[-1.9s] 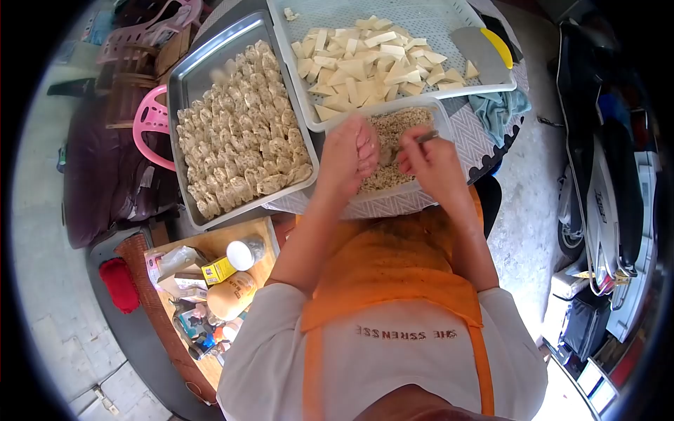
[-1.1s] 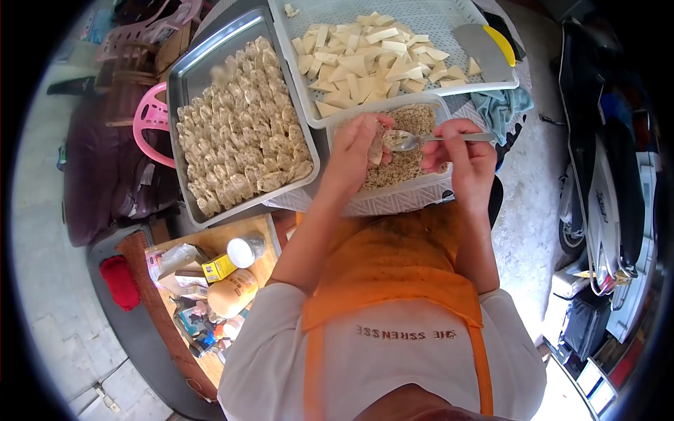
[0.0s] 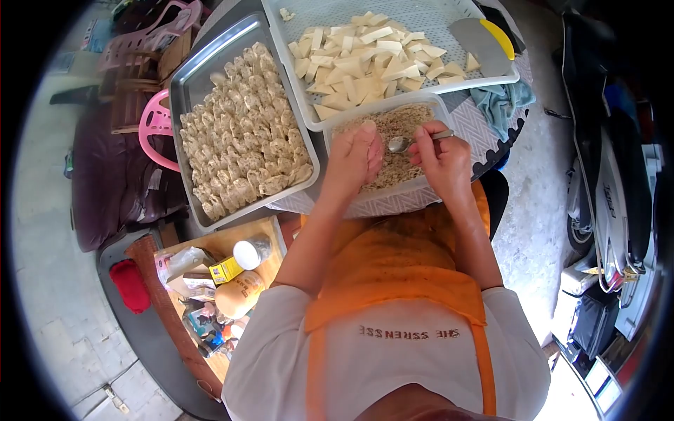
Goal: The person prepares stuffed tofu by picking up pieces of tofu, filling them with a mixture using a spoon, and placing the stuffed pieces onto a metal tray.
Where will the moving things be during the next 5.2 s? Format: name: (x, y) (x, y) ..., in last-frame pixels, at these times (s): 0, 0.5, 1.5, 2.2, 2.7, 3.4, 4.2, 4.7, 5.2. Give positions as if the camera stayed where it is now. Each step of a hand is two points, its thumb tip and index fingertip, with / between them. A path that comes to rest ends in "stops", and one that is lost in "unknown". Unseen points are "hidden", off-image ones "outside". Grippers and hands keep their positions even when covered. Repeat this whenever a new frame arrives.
tofu wedge: (369, 133) (368, 148) (380, 137) (372, 144) (367, 149) (192, 69) (211, 82) hidden hidden
left hand: (369, 124)/(379, 152) (361, 116)/(384, 137) (379, 125)/(384, 118) (360, 120)/(371, 144) (362, 113)/(382, 138) (199, 65)/(198, 63) (212, 67)/(217, 73) (213, 84)/(214, 85) (211, 88)/(207, 83)
right hand: (418, 132)/(417, 140) (418, 133)/(419, 141) (434, 131)/(423, 137) (431, 127)/(427, 140) (427, 129)/(425, 138) (417, 132)/(418, 136) stops

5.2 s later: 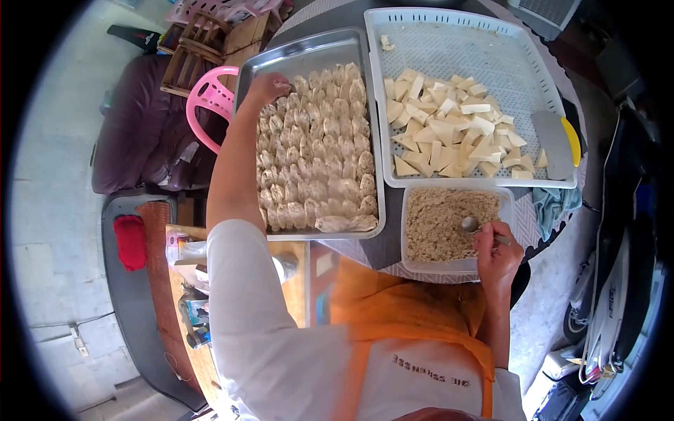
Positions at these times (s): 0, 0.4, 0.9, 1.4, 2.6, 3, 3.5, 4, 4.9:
metal spoon: (484, 230) (485, 230) (487, 232) (486, 234) (483, 264) (461, 243) (480, 241) (497, 238) (485, 235)
left hand: (286, 89)/(283, 82) (283, 85)/(282, 82) (290, 73)/(289, 69) (397, 115)/(401, 107) (452, 218)/(465, 198) (448, 221)/(465, 210) (442, 211)/(454, 202) (450, 221)/(467, 204) (456, 213)/(463, 212)
right hand: (486, 227)/(486, 230) (487, 227)/(487, 230) (487, 229)/(487, 230) (488, 229)/(490, 231) (482, 262)/(485, 260) (465, 249)/(464, 242) (472, 223)/(462, 227) (490, 229)/(486, 228) (495, 222)/(482, 235)

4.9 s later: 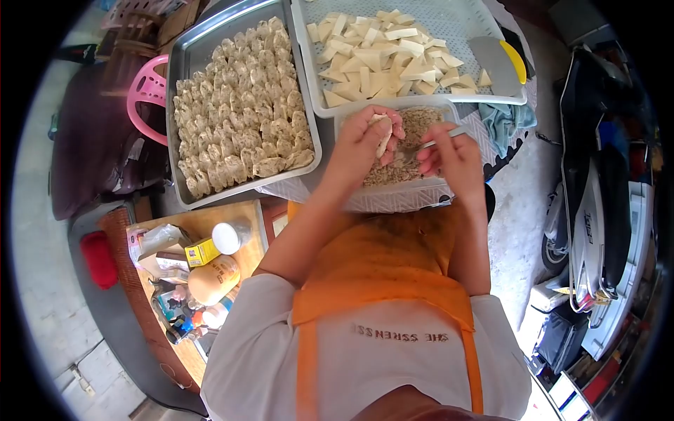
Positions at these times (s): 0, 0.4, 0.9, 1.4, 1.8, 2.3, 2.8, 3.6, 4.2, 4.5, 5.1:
metal spoon: (429, 143) (452, 141) (467, 144) (418, 143) (426, 139) (431, 139) (429, 140) (432, 142) (456, 139) (460, 135) (430, 140)
tofu wedge: (381, 136) (390, 136) (385, 136) (379, 135) (375, 131) (384, 123) hidden hidden (406, 125) (382, 128) (392, 126)
left hand: (389, 121)/(398, 120) (400, 126)/(406, 125) (390, 122)/(401, 122) (366, 105)/(390, 116) (364, 104)/(388, 111) (384, 117)/(380, 150) (379, 112)/(381, 146) (378, 108)/(374, 147) (401, 129)/(403, 116) (398, 136)/(402, 120) (392, 122)/(390, 154)
right hand: (437, 128)/(426, 144) (459, 124)/(448, 133) (483, 130)/(468, 140) (417, 136)/(411, 139) (445, 133)/(433, 131) (436, 134)/(428, 137) (435, 136)/(430, 143) (437, 136)/(431, 140) (469, 131)/(457, 132) (475, 129)/(463, 129) (435, 134)/(429, 145)

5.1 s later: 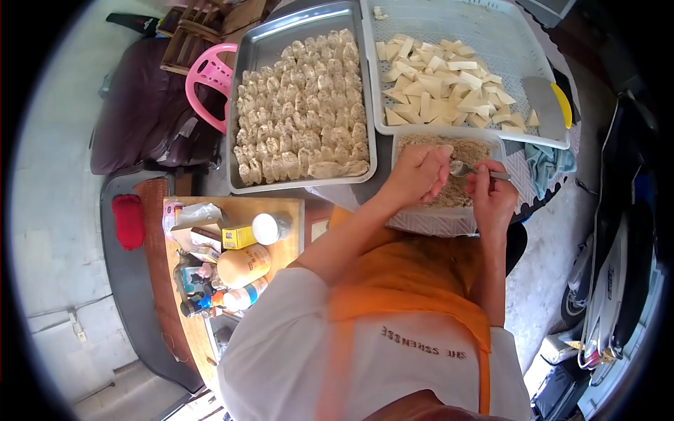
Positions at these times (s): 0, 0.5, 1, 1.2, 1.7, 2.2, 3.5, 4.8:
metal spoon: (477, 172) (475, 173) (478, 173) (485, 175) (490, 177) (477, 175) (473, 173) (472, 173)
tofu wedge: (445, 153) (435, 170) (435, 176) (434, 178) (442, 170) (448, 161) (428, 155) hidden
left hand: (446, 149)/(440, 179) (444, 143)/(459, 157) (440, 147)/(440, 170) (441, 141)/(441, 166) (437, 136)/(434, 168) (446, 129)/(461, 134) (421, 122)/(445, 125) (417, 125)/(428, 156)

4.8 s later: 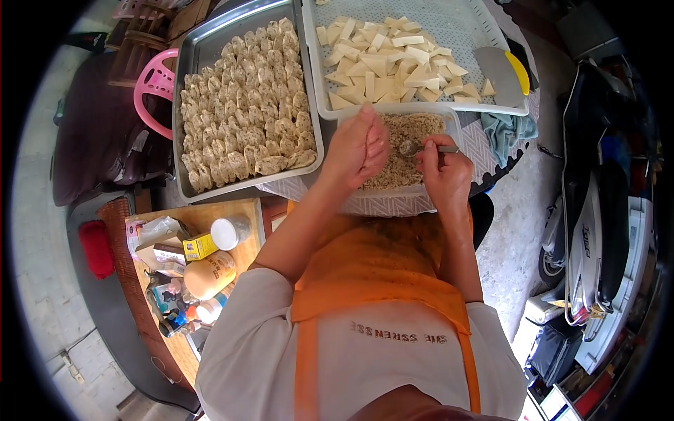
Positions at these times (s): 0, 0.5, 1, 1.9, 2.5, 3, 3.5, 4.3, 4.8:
tofu wedge: hidden (370, 141) (376, 137) (387, 131) (372, 144) hidden hidden hidden hidden
left hand: (360, 105)/(374, 135) (370, 102)/(377, 126) (360, 107)/(368, 135) (371, 97)/(397, 102) (368, 103)/(375, 136) (349, 93)/(350, 131) (211, 39)/(208, 40) (257, 19)/(255, 17) (340, 29)/(343, 21)

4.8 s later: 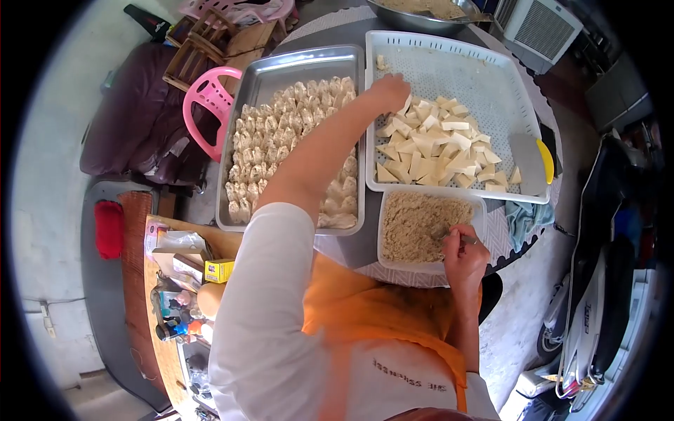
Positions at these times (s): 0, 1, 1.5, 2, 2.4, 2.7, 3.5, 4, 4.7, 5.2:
metal spoon: (453, 235) (474, 237) (449, 257) (469, 232) (452, 227) (471, 234) (445, 233) (486, 245) (449, 233) (452, 228)
tofu wedge: hidden (422, 200) (429, 220) (426, 212) (420, 208) (427, 216) (431, 212) (425, 217) (419, 222) (418, 221)
left hand: (397, 101)/(400, 92) (422, 198)/(432, 176) (426, 219)/(446, 202) (426, 210)/(439, 194) (422, 206)/(433, 192) (424, 219)/(444, 208) (430, 216)/(441, 210) (434, 214)/(441, 208) (417, 191)/(435, 207) (412, 187)/(435, 206)
right hand: (456, 232)/(453, 236) (477, 235)/(472, 233) (447, 256)/(448, 251) (468, 233)/(464, 227) (437, 227)/(426, 231) (487, 228)/(475, 228) (438, 227)/(441, 221) (497, 236)/(486, 240) (453, 228)/(446, 226) (466, 225)/(455, 223)

